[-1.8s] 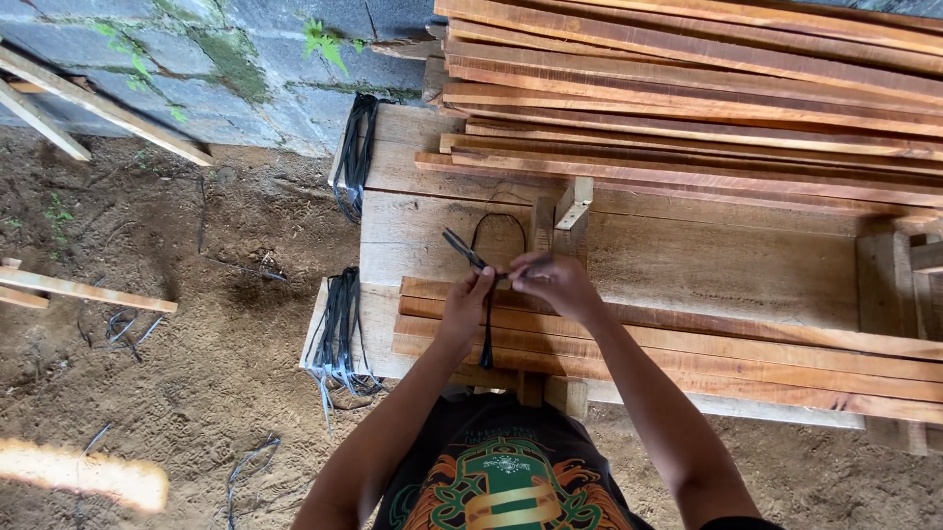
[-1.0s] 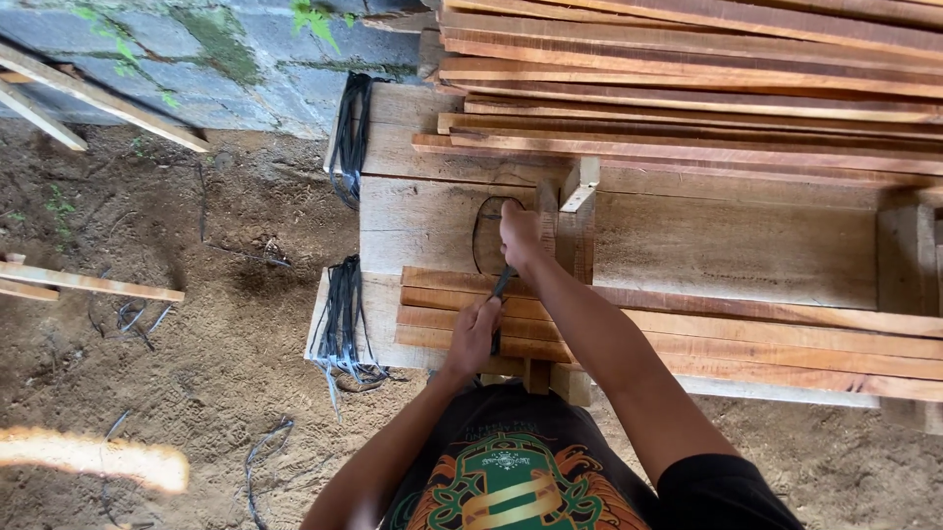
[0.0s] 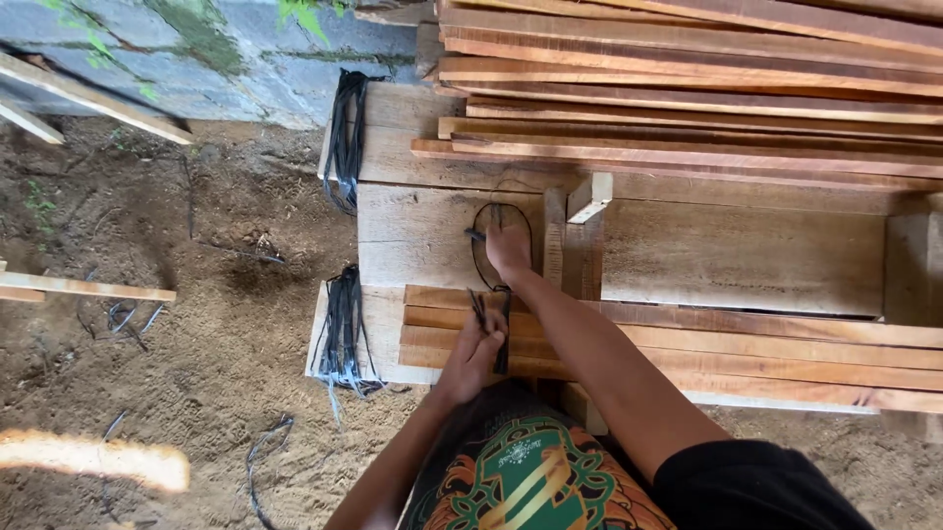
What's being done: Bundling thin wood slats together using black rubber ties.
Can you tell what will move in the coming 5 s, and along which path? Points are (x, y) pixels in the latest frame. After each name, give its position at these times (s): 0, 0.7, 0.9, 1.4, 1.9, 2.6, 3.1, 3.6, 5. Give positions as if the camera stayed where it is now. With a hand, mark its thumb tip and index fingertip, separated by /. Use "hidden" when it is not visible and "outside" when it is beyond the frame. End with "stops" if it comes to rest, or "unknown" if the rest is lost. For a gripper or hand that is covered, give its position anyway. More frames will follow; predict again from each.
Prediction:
black rubber tie: (504, 309) (506, 326) (510, 321) (501, 296) (505, 329) (513, 299) (520, 310) stops
left hand: (499, 330)/(493, 347) (515, 337)/(513, 332) (496, 292)/(506, 316) (508, 296)/(501, 328) (506, 287)/(496, 316) (509, 296)/(511, 333) (523, 304)/(520, 340) (524, 270)/(514, 285) (507, 307)/(513, 303)
right hand: (491, 233)/(495, 244) (515, 250)/(507, 260) (515, 242)/(517, 253) (491, 255)/(495, 274) (498, 249)/(503, 264) (492, 255)/(497, 273) (506, 247)/(514, 263) (548, 271)/(552, 284) (524, 318)/(533, 327)

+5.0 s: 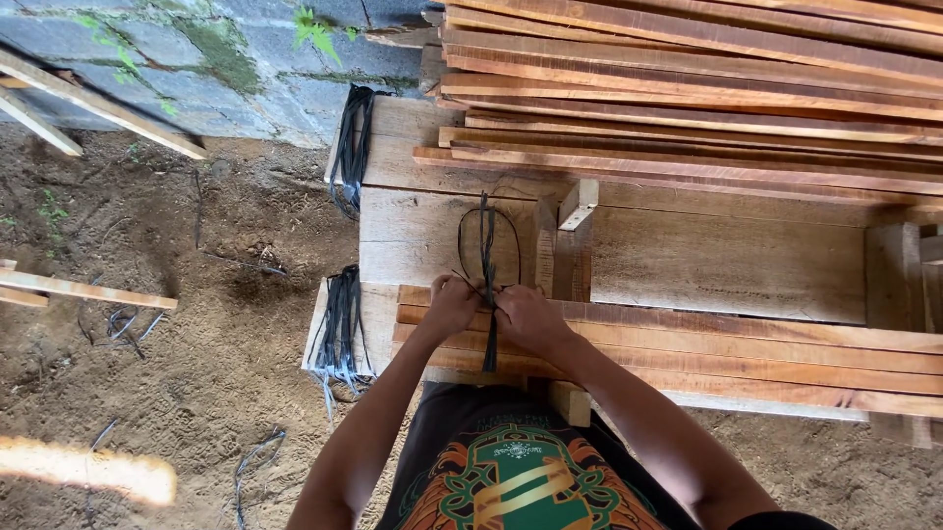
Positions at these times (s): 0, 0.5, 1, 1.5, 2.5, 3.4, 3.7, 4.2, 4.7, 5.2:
bundle of thin wood slats: (685, 349) (685, 349) (685, 349) (685, 349) (685, 349) (685, 349) (685, 349) (685, 349) (691, 345) (692, 329)
left hand: (480, 298)/(486, 295) (490, 286)/(489, 296) (498, 296)/(493, 288) (493, 292)/(487, 294) (486, 296)/(482, 290) (498, 306)/(484, 290) (490, 299)/(486, 294) (480, 308)/(479, 313) (449, 302)/(436, 302) (412, 299)/(410, 310)
right hand: (493, 306)/(502, 315) (517, 294)/(504, 291) (503, 264)/(490, 268) (493, 289)/(503, 269) (492, 295)/(484, 286) (499, 290)/(502, 293) (492, 291)/(501, 292) (474, 249)/(489, 256) (487, 235)/(502, 241) (429, 306)/(457, 283)

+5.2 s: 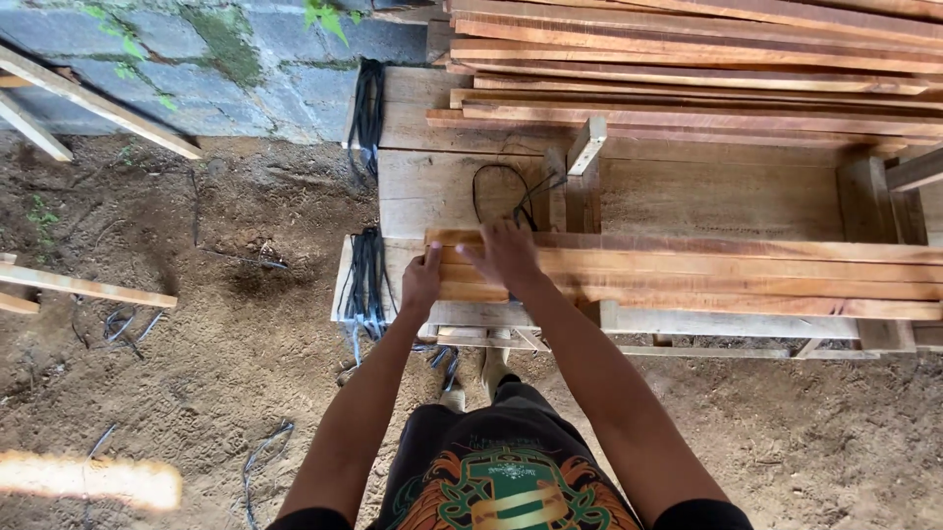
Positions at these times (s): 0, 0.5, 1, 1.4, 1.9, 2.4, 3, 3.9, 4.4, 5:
black rubber tie: hidden hidden (360, 276) (350, 251) (523, 263) (771, 284) (857, 245) (895, 226) (904, 238) (921, 234)
left hand: (444, 243)/(437, 261) (388, 277)/(381, 283) (371, 288)/(366, 285) (351, 249)/(351, 248) (514, 242)/(497, 222) (745, 255)/(745, 246) (793, 231)/(794, 227) (860, 323)/(861, 251) (842, 317)/(852, 253) (853, 251)/(813, 235)
right hand: (462, 245)/(485, 227) (471, 284)/(481, 249) (470, 283)/(482, 248) (455, 286)/(470, 250) (532, 287)/(523, 300) (798, 343)/(796, 297) outside/(938, 268) (883, 206)/(865, 219) (894, 221)/(872, 236) (899, 218)/(892, 227)

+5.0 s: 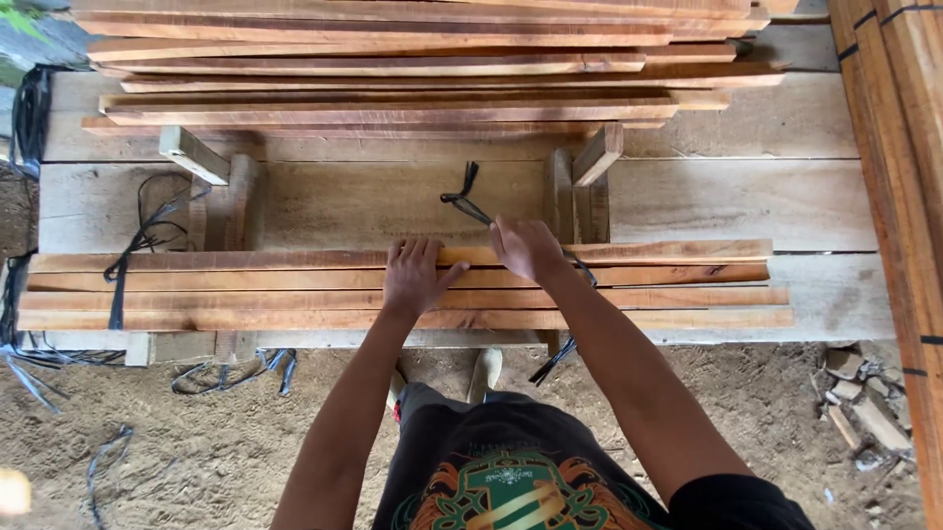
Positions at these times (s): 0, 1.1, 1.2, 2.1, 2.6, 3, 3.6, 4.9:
black rubber tie: (523, 243) (503, 242) (502, 242) (522, 232) (515, 242) (507, 247) (502, 248) (545, 240)
left hand: (464, 263)/(438, 246) (459, 257)/(438, 250) (468, 260)/(433, 263) (470, 254)/(425, 265) (446, 241)/(432, 259) (490, 373)/(486, 373) (497, 322)/(496, 314) (517, 296)/(527, 285)
right hand: (493, 228)/(504, 236) (497, 235)/(507, 240) (505, 237)/(515, 245) (501, 226)/(510, 237) (501, 235)/(508, 247) (513, 244)/(511, 251) (508, 248)/(516, 255) (564, 237)/(558, 230)

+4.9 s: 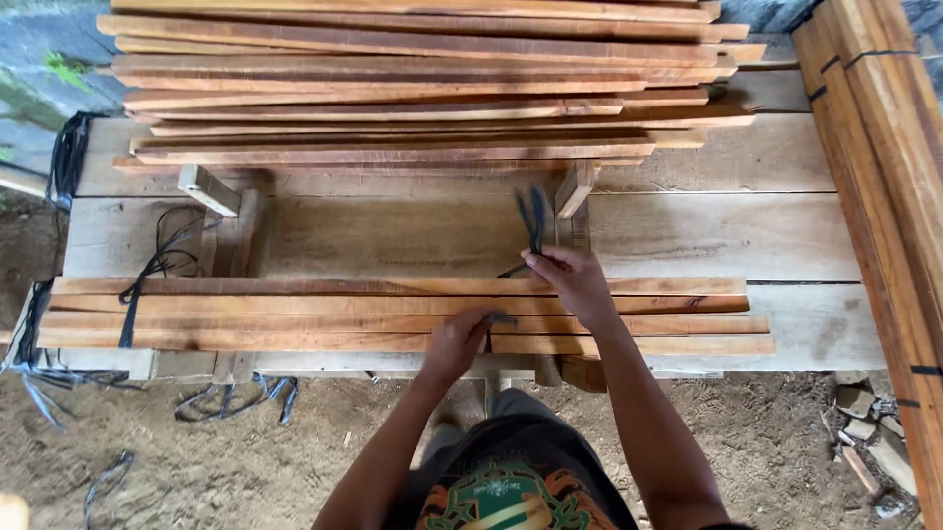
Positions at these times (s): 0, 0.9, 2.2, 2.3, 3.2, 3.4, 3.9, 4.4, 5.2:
black rubber tie: (516, 271) (488, 281) (493, 290) (486, 291) (499, 277) (491, 281) stops
left hand: (492, 323)/(501, 313) (491, 233)/(487, 237) (482, 264)/(503, 273) (484, 257)/(500, 254) (490, 224)/(500, 232) (487, 244)/(502, 269) (471, 272)/(473, 306) (480, 272)/(478, 309) (494, 284)/(487, 318)
right hand: (531, 268)/(526, 262) (503, 270)/(501, 262) (523, 279)/(502, 268) (520, 283)/(500, 272) (503, 206)/(492, 215) (497, 213)/(495, 226) (476, 221)/(480, 236) (480, 221)/(479, 241) (473, 225)/(477, 241)

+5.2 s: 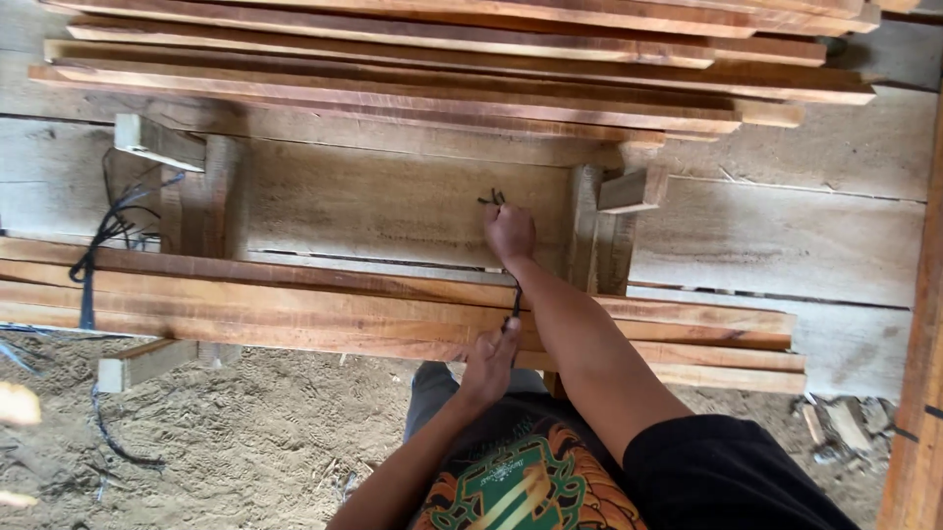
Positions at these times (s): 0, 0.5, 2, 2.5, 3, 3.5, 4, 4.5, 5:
black rubber tie: (517, 300) (507, 308) (518, 339) (517, 333) (515, 323) (529, 319) stops
left hand: (520, 318)/(509, 361) (506, 325)/(503, 375) (488, 241)/(479, 271) (483, 240)/(485, 272) (513, 282)/(521, 298) (532, 305)/(531, 281) (532, 300)/(528, 297) (526, 298)/(523, 297) (518, 300)/(509, 291)
right hand: (494, 211)/(496, 227) (503, 205)/(505, 219) (533, 349)/(520, 320) (532, 340)/(521, 298) (533, 331)/(521, 294) (582, 278)/(575, 294) (532, 279)/(529, 261) (531, 314)/(531, 301) (523, 300)/(526, 295)

